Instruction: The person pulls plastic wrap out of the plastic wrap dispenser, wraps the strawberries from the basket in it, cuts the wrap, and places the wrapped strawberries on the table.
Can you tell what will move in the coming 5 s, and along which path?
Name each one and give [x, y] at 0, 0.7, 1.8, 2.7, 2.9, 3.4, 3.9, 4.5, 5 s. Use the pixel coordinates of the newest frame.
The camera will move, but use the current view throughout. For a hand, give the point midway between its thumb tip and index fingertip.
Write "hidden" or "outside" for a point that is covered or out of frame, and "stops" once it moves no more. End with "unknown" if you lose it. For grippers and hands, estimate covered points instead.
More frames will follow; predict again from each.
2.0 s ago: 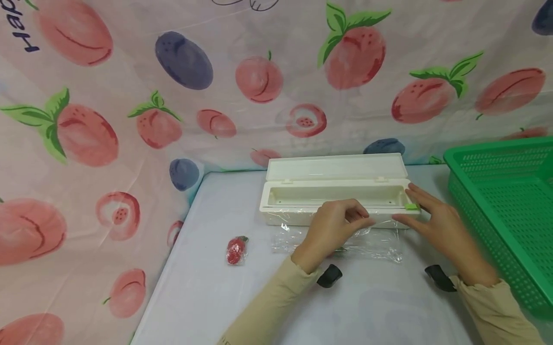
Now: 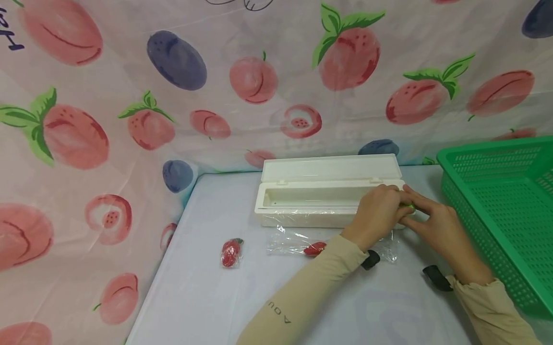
green slide cutter: [410, 205] hidden hidden [380, 206] [379, 207] [376, 207] [326, 206] [289, 207] [264, 206]
left hand: [414, 206] [401, 207] [390, 209] [381, 210] [380, 209] [375, 210] [328, 209] [291, 207] [264, 206]

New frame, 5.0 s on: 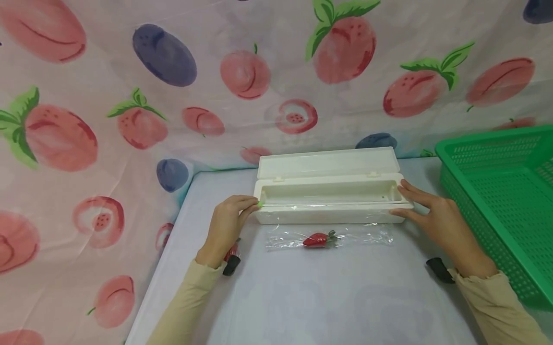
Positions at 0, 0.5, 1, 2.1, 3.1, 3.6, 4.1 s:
sheet of clear plastic wrap: [330, 233] [330, 233] [330, 233] [340, 234] [345, 241] [346, 240] [349, 244]
left hand: [260, 205] [260, 204] [259, 203] [306, 222] [327, 238] [327, 237] [330, 241]

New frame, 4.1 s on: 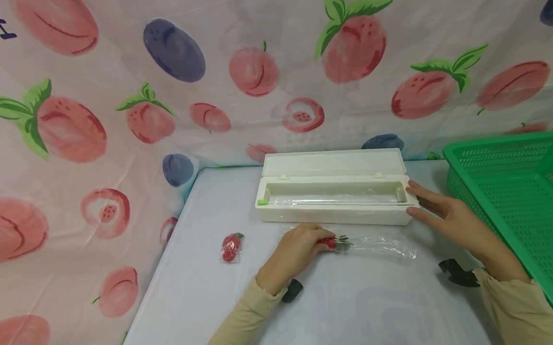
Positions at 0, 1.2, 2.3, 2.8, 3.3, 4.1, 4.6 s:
red strawberry: [331, 243] [334, 249] [335, 255] stops
sheet of clear plastic wrap: [353, 244] [345, 240] [340, 244] [336, 241] [336, 247] [336, 251] [335, 254]
left hand: [334, 241] [334, 242] [323, 242] [312, 235] [331, 255] [333, 250] [330, 250]
right hand: [408, 197] [339, 256] [338, 258] [337, 256] [335, 255] [338, 251] [339, 257]

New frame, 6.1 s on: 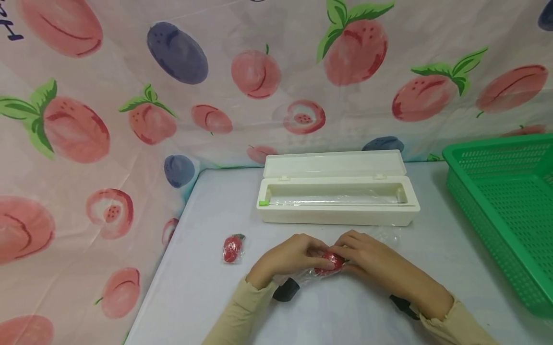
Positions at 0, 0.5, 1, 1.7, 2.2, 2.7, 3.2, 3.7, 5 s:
red strawberry: [330, 262] [333, 251] [335, 239] [335, 227] [334, 223] [335, 225] [325, 216] [328, 221] [320, 214]
sheet of clear plastic wrap: [331, 263] [333, 252] [334, 246] [332, 244] [332, 241] [332, 244] [325, 240] [324, 243] [323, 232]
left hand: [334, 259] [332, 254] [334, 242] [333, 229] [334, 225] [334, 224] [325, 217] [327, 218] [321, 215]
right hand: [334, 260] [343, 242] [344, 219] [338, 225] [332, 229] [332, 232] [329, 242] [334, 235] [335, 226]

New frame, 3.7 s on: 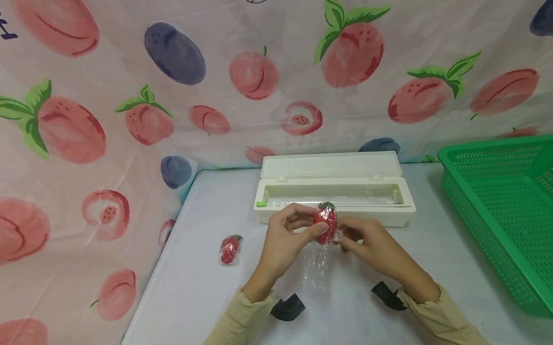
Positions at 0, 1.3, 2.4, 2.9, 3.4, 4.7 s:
sheet of clear plastic wrap: [321, 243] [320, 233] [329, 227] [330, 228] [329, 226] [330, 220]
right hand: [331, 236] [332, 227] [335, 229] [337, 225] stops

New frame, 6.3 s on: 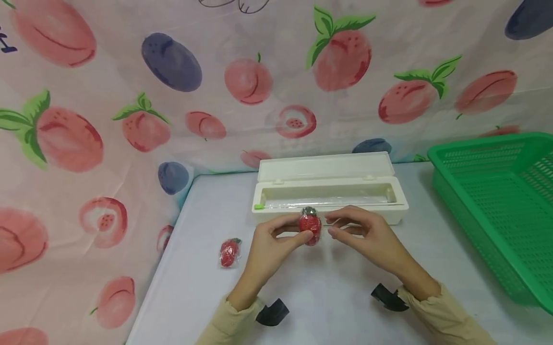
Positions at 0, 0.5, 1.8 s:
red strawberry: [310, 226] [277, 236] [254, 255]
sheet of clear plastic wrap: [310, 226] [277, 236] [255, 257]
left hand: [310, 226] [280, 236] [253, 247]
right hand: [328, 224] [352, 229] [369, 244]

